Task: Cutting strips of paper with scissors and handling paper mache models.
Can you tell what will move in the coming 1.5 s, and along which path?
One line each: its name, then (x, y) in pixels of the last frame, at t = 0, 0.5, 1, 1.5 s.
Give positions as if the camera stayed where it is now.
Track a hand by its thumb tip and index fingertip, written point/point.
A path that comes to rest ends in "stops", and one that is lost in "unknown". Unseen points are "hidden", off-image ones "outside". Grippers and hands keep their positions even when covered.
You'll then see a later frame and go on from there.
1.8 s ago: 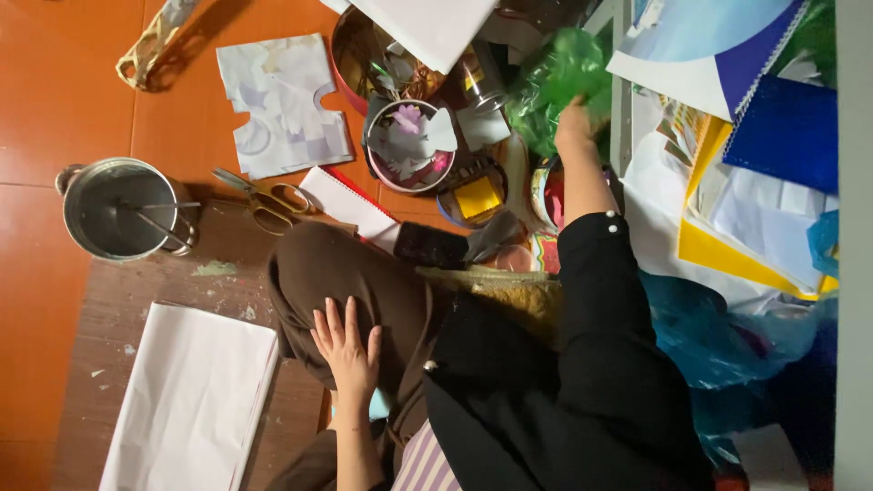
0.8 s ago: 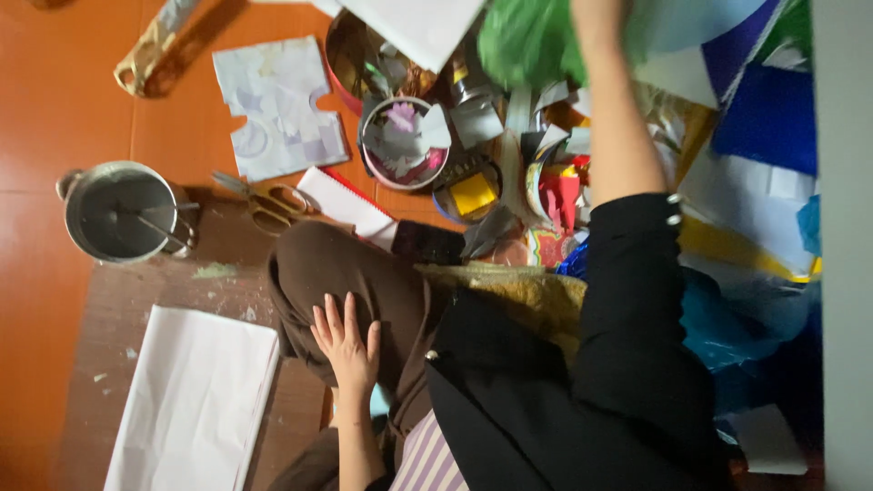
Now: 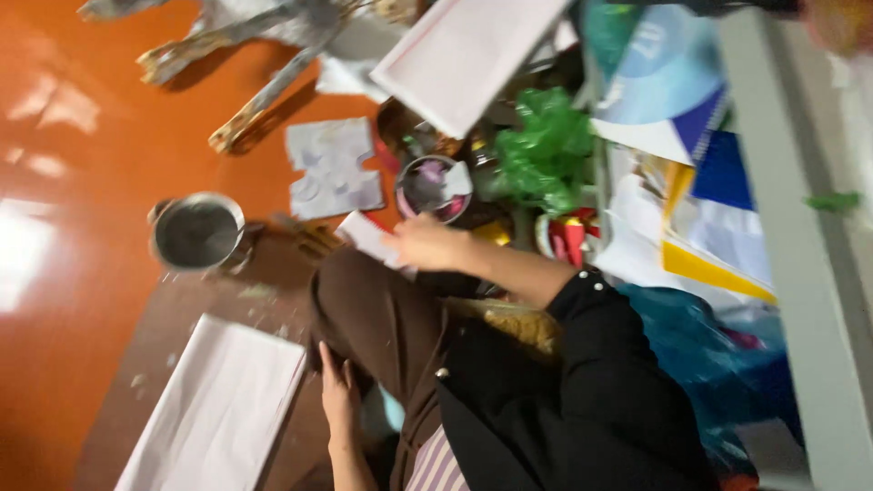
left hand: (348, 362)/(322, 341) (372, 455)/(359, 444) outside outside
right hand: (400, 264)/(392, 243) (348, 355)/(341, 344) (318, 338)/(320, 337) (302, 334)/(303, 328)

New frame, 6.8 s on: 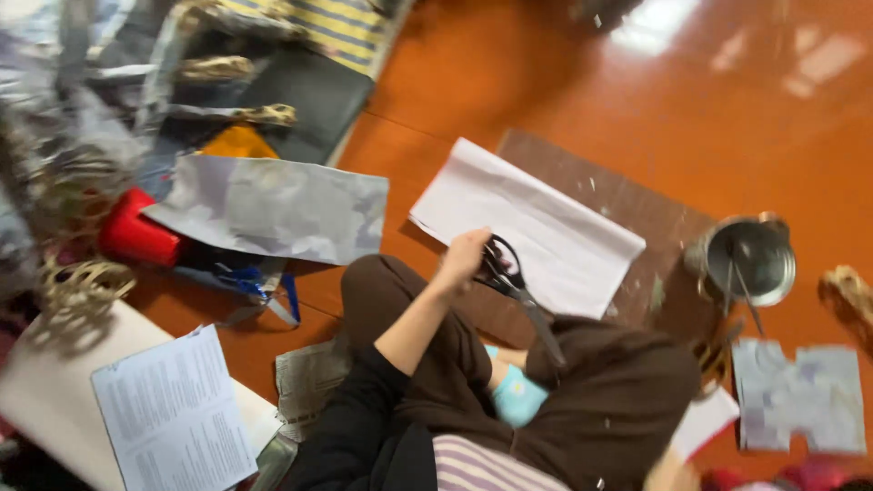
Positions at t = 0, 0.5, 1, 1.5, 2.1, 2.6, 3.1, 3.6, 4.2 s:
black-handled pinking shears: (518, 292) (507, 296) (544, 274) (482, 293) (528, 254) (500, 258) (572, 171) (546, 229) (476, 249)
large folded white paper: (529, 229) (529, 229) (529, 229) (514, 203) (529, 161) (574, 151) (585, 154) (576, 137) (564, 119)
left hand: (488, 233)/(497, 249) (490, 263)/(500, 268) (508, 283)/(499, 292) (425, 187)/(408, 189) (446, 199)/(443, 197) (452, 206)/(454, 194) (452, 218)/(454, 204) (457, 221)/(453, 203) (463, 225)/(457, 203)

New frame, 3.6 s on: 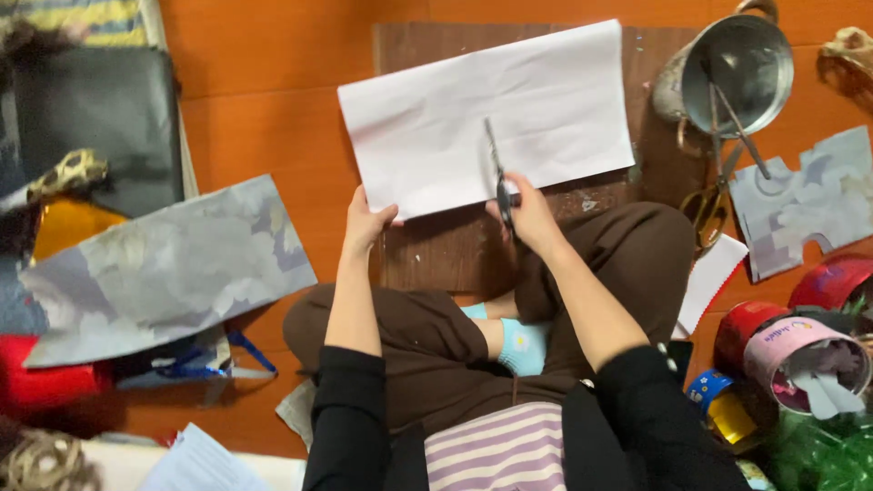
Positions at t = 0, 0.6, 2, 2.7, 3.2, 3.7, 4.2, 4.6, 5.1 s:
black-handled pinking shears: (499, 180) (432, 247) (427, 258) (421, 212) (422, 205) (418, 184) (413, 163) (432, 181) (490, 216)
large folded white paper: (488, 120) (470, 121) (471, 155) (488, 154) (496, 160) (496, 157) (497, 153) (522, 154) (522, 154)
white paper strip with red zigzag edge: hidden hidden hidden hidden hidden hidden hidden (313, 173) (291, 190)
left hand: (396, 206)/(381, 183) (405, 211)/(386, 183) (400, 209)/(374, 172) (403, 209)/(378, 171) (405, 211)/(381, 170) (405, 213)/(385, 169) (407, 208)/(381, 169) (339, 199)/(297, 168) (398, 197)/(396, 191)
right hand: (488, 208)/(498, 178) (426, 258)/(427, 264) (412, 256)/(419, 267) (412, 225)/(414, 205) (407, 213)/(414, 178) (400, 189)/(410, 160) (396, 178)/(405, 143) (421, 208)/(429, 162) (480, 243)/(501, 225)

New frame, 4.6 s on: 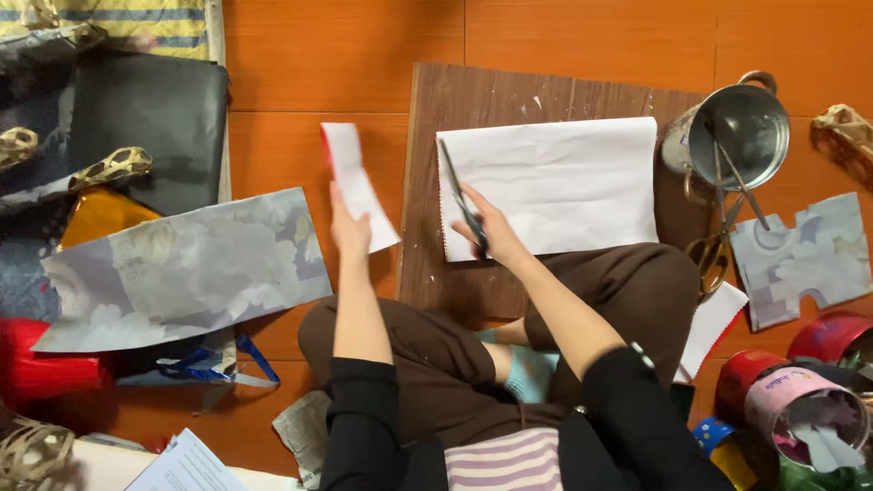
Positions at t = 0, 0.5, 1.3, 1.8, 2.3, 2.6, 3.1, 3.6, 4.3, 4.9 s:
black-handled pinking shears: (465, 205) (514, 242) (497, 300) (486, 276) (484, 282) (482, 267) (477, 249) (474, 233) (470, 218) (466, 201)
large folded white paper: (550, 188) (550, 188) (551, 182) (553, 176) (543, 185) (543, 188) (544, 196) (542, 200) stops
white paper strip with red zigzag edge: (357, 187) (336, 203) stops
left hand: (369, 215)/(334, 182) (424, 218)/(422, 212) (458, 230)/(444, 211) (462, 231)/(446, 211) (458, 233)/(430, 198) (459, 234)/(430, 199) (456, 234)/(427, 195) (457, 240)/(429, 200) stops
right hand: (453, 228)/(463, 187) (502, 266)/(523, 251) (498, 312)/(496, 279) (474, 283)/(478, 252) (476, 291)/(479, 259) (466, 278)/(473, 245) (463, 261)/(470, 229) (460, 243)/(468, 213) (454, 229)/(465, 197) (450, 213)/(463, 179)

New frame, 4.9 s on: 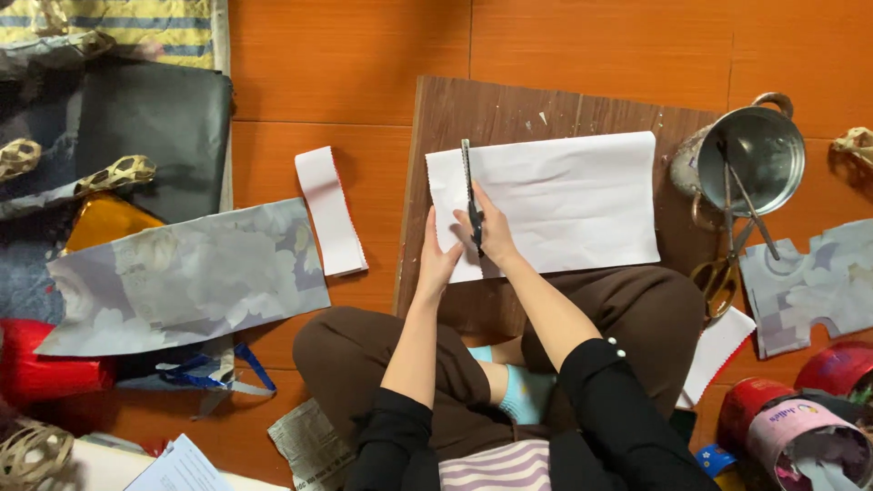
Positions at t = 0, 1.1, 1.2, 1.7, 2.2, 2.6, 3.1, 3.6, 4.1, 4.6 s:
black-handled pinking shears: (472, 202) (521, 221) (526, 225) (507, 263) (488, 270) (483, 285) (483, 273) (478, 261) (476, 244) (478, 224)
large folded white paper: (544, 205) (557, 184) (560, 186) (525, 173) (532, 169) (522, 178) (525, 193) (521, 209) (523, 210) (528, 212)
left hand: (462, 246)/(434, 204) (470, 226)/(464, 221) (483, 229)/(474, 225) (459, 229)/(452, 215) (469, 230)/(455, 214) (460, 226)/(434, 200) (457, 235)/(435, 197) (458, 236)/(433, 194) (459, 236)/(437, 195) (468, 236)/(446, 196)
right hand: (455, 214)/(469, 179) (504, 242)/(529, 232) (507, 245)/(531, 232) (495, 281)/(514, 240) (475, 287)/(481, 248) (470, 296)/(482, 258) (466, 289)/(480, 252) (464, 271)/(470, 242) (461, 251)/(465, 223) (466, 235)/(464, 209)

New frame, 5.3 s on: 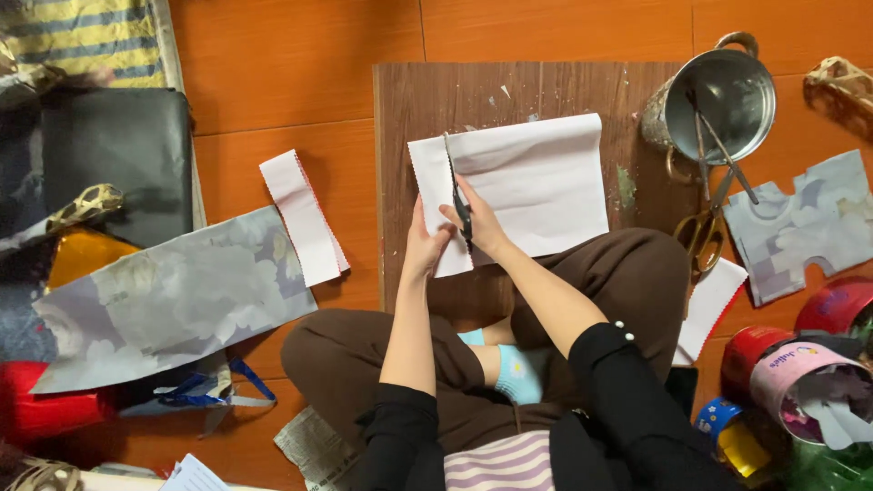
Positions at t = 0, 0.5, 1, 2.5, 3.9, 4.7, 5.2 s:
black-handled pinking shears: (458, 198) (455, 197) (455, 192) (503, 225) (474, 286) (462, 266) (468, 272)
large folded white paper: (509, 191) (509, 190) (513, 201) (519, 178) (460, 155) (468, 159) (475, 162)
left hand: (448, 233)/(428, 189) (446, 231)/(426, 186) (450, 236)/(427, 193) (468, 235)/(459, 232) (438, 225)/(423, 215) (444, 230)/(430, 218) (447, 231)/(434, 215)
right hand: (441, 207)/(450, 174) (438, 207)/(454, 170) (437, 204)/(451, 167) (489, 248)/(510, 244) (467, 305)/(466, 265) (449, 284)/(454, 245) (454, 286)/(457, 247)

